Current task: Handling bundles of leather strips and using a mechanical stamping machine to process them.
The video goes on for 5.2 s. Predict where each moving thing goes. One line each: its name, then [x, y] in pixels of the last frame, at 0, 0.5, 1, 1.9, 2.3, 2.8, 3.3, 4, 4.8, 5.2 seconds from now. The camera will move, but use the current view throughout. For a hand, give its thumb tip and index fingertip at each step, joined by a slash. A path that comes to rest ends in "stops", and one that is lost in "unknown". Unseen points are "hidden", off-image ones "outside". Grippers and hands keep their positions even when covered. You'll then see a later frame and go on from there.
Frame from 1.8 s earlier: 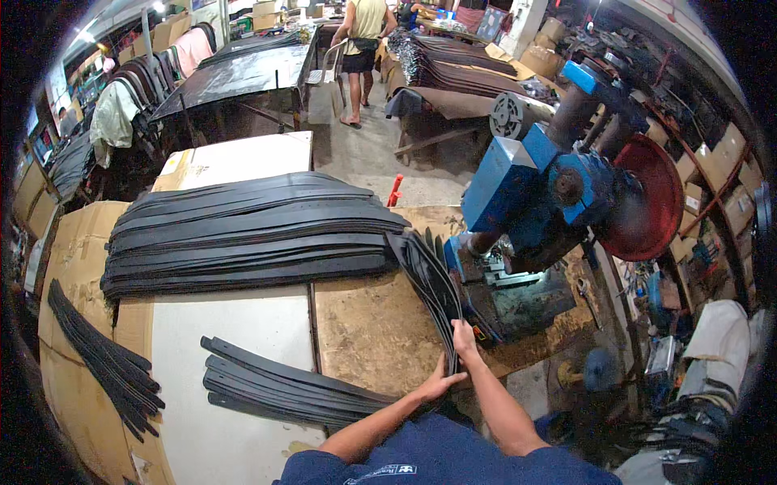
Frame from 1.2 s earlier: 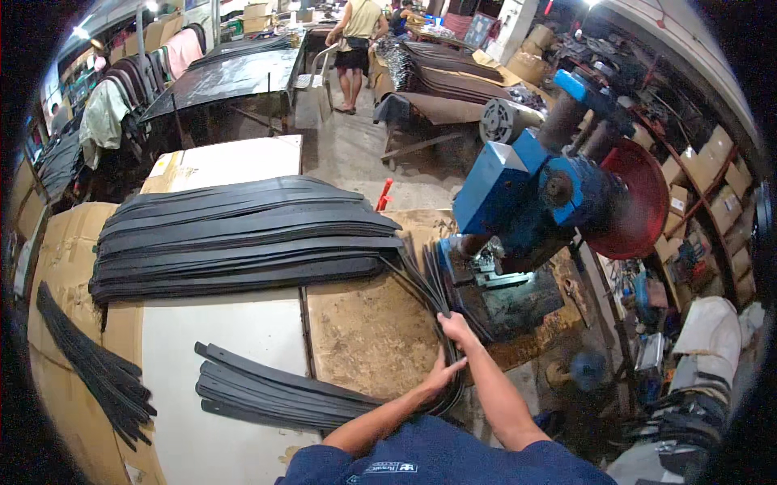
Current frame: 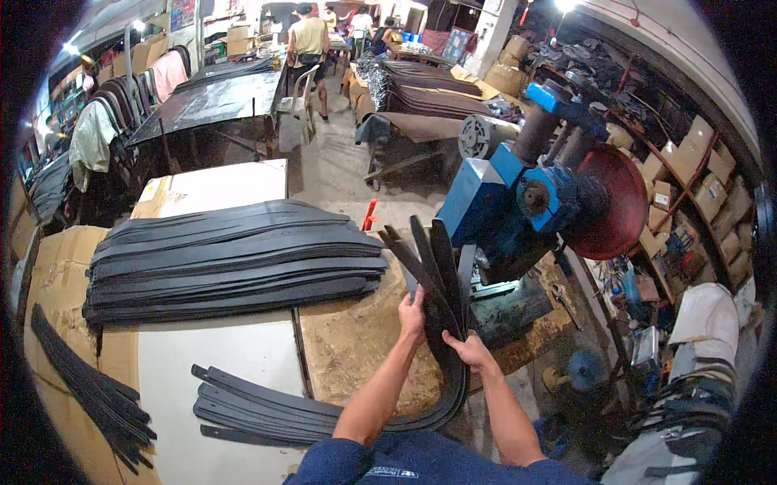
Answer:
bundle of black leather strips: [449, 398] [451, 392] [445, 402] [375, 241] [237, 128] [93, 76] [181, 71] [184, 122] [191, 246] [175, 239]
left hand: [420, 286]/[430, 289] [413, 267]/[420, 254] [445, 258]/[430, 235] [435, 337]/[455, 260] [148, 226]/[178, 139] unknown
right hand: [440, 334]/[446, 328] [431, 295]/[437, 277] [448, 252]/[454, 241] outside outside unknown

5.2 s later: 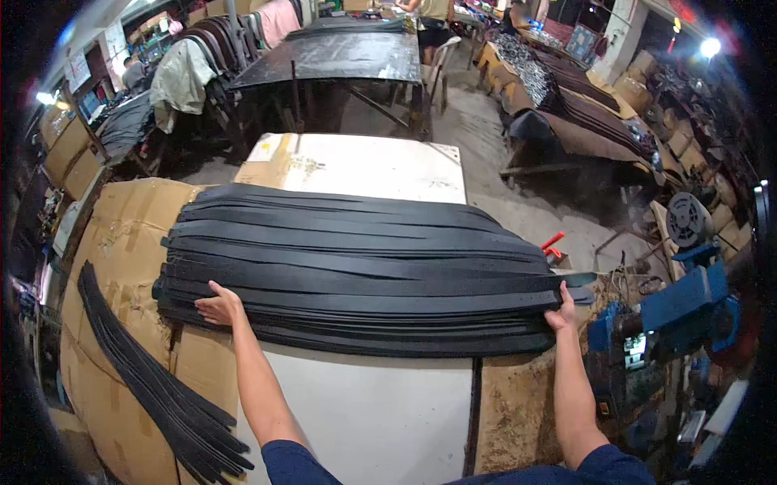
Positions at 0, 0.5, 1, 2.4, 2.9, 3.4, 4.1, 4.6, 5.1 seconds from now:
bundle of black leather strips: [370, 285] [417, 292] [417, 292] [417, 292] hidden hidden hidden hidden hidden
left hand: [209, 283]/[194, 303] [221, 270]/[195, 284] [311, 273]/[300, 255] [296, 284]/[262, 283] [448, 454]/[431, 443] outside outside outside outside
right hand: [563, 279]/[549, 275] [594, 291]/[595, 293] [552, 285]/[557, 273] [532, 315]/[536, 303] [510, 416]/[514, 412] [508, 407]/[515, 409] outside outside outside

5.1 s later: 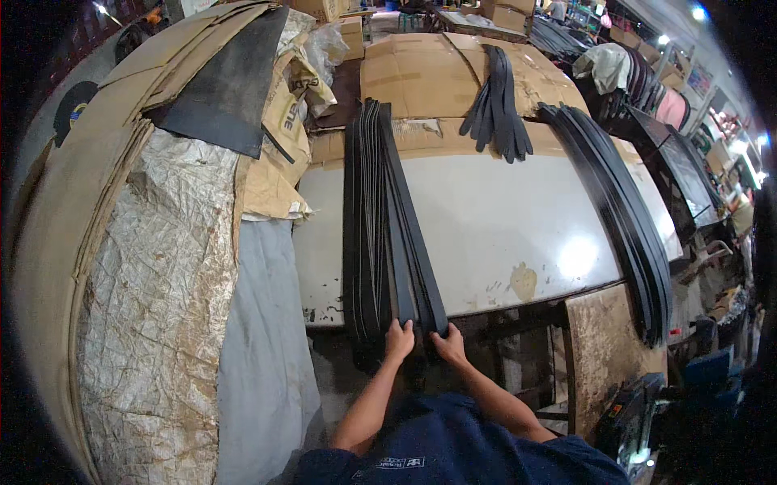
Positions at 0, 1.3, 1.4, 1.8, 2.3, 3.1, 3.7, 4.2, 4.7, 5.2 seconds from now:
bundle of black leather strips: [407, 236] [434, 276] [433, 279] [438, 295] [454, 295] [517, 309] [587, 308] [609, 359] [605, 378] [616, 391]
left hand: [412, 318]/[398, 320] [450, 349]/[455, 352] [452, 346]/[456, 351] [459, 343]/[472, 352] [480, 343]/[487, 351] [486, 290]/[510, 293] [530, 237]/[539, 244] [579, 286]/[579, 294] [572, 316]/[560, 306] [628, 429]/[633, 419]
right hand: [429, 332]/[438, 326] [452, 353]/[452, 352] [453, 356]/[452, 354] [462, 387]/[459, 381] [477, 388]/[475, 386] [576, 396]/[589, 385] [626, 406]/[634, 397] [612, 456]/[623, 449] [604, 459]/[619, 450] [618, 471]/[627, 468]

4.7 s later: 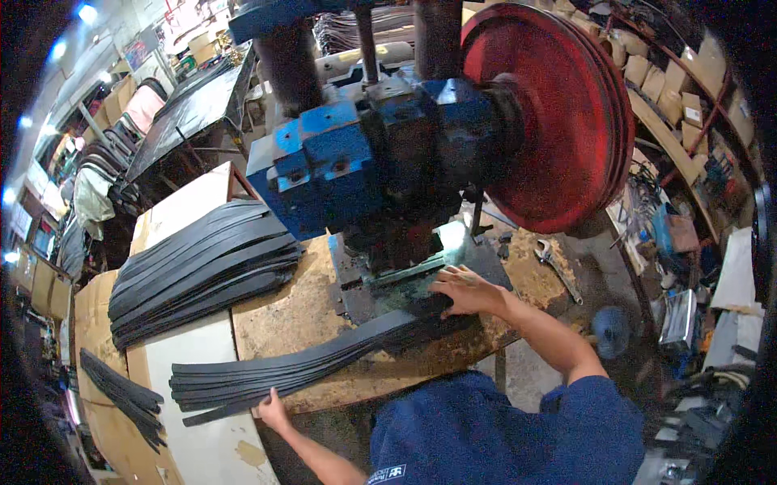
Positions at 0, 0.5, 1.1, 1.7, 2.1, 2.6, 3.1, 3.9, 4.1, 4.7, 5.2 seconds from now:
black leather strip: hidden hidden [387, 241] [382, 230] [349, 265] [378, 258] [340, 278] [378, 276] [388, 275] [366, 285] [356, 293]
left hand: [273, 389]/[268, 398] [395, 322]/[383, 308] [358, 288]/[349, 271] [360, 288]/[348, 273] [359, 287]/[349, 272] [358, 288]/[348, 274] [360, 288]/[348, 273] [370, 286]/[356, 270] [363, 299]/[348, 283] [371, 307]/[359, 291] [372, 307]/[360, 291]
right hand: [448, 315]/[437, 291] [471, 288]/[468, 271] [459, 250]/[454, 244] [472, 251]/[472, 247] [463, 274]/[460, 262] [405, 293]/[404, 274] [486, 231]/[461, 244] [466, 259]/[463, 269] [447, 272]/[446, 272] [421, 290]/[408, 283] [421, 294]/[424, 286]

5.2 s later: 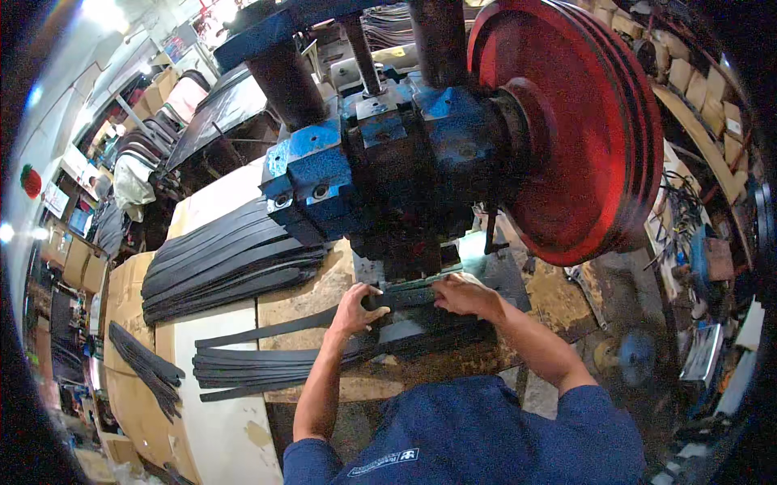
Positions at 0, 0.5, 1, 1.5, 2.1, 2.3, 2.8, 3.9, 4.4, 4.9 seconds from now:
black leather strip: [319, 319] [315, 323] [252, 337] stops
black leather strip: hidden hidden [368, 331] [326, 319] [322, 308] [324, 309] [324, 306] [337, 288] [318, 287] [295, 298]
left hand: [388, 311]/[378, 295] [319, 287]/[330, 280] [393, 309]/[390, 301] [376, 293]/[370, 278] [388, 290]/[378, 274] [385, 290]/[375, 273] [385, 288]/[375, 272] [331, 278]/[326, 271] [318, 276]/[305, 274] [377, 303]/[369, 287]
right hand: [439, 302]/[443, 294] [494, 298]/[497, 286] [472, 300]/[473, 279] [474, 265]/[469, 261] [484, 260]/[480, 257] [484, 263]/[483, 259] [499, 262]/[497, 251] [482, 307]/[490, 294] [477, 319]/[475, 299] [474, 271]/[473, 261]

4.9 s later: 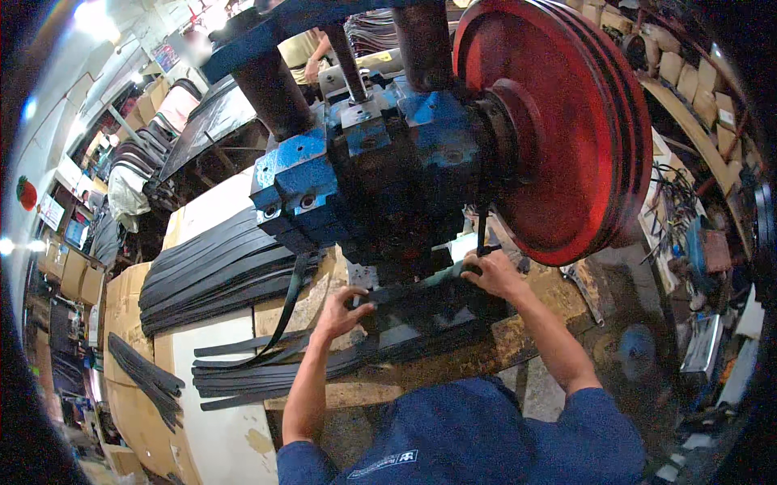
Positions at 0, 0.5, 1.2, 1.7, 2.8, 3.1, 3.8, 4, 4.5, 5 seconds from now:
black leather strip: [318, 330] [315, 310] [317, 313] [319, 316] [333, 292] [314, 309] [328, 304] stops
black leather strip: hidden hidden hidden hidden hidden hidden [359, 330] [336, 314] [325, 317] [323, 317]
left hand: [372, 308]/[364, 292] [374, 294]/[365, 279] [371, 292]/[364, 279] [373, 293]/[366, 279] [341, 284]/[334, 275] [272, 274]/[294, 276] [393, 321]/[386, 305] [375, 302]/[366, 287] [382, 293]/[373, 280] [382, 292]/[372, 277]
right hand: [468, 273]/[466, 263] [473, 264]/[469, 261] [392, 310]/[406, 283] [466, 281]/[475, 259] [498, 259]/[487, 275] [468, 314]/[471, 294] [463, 293]/[463, 278] [467, 274]/[467, 267] [479, 264]/[477, 260] [505, 237]/[483, 216]

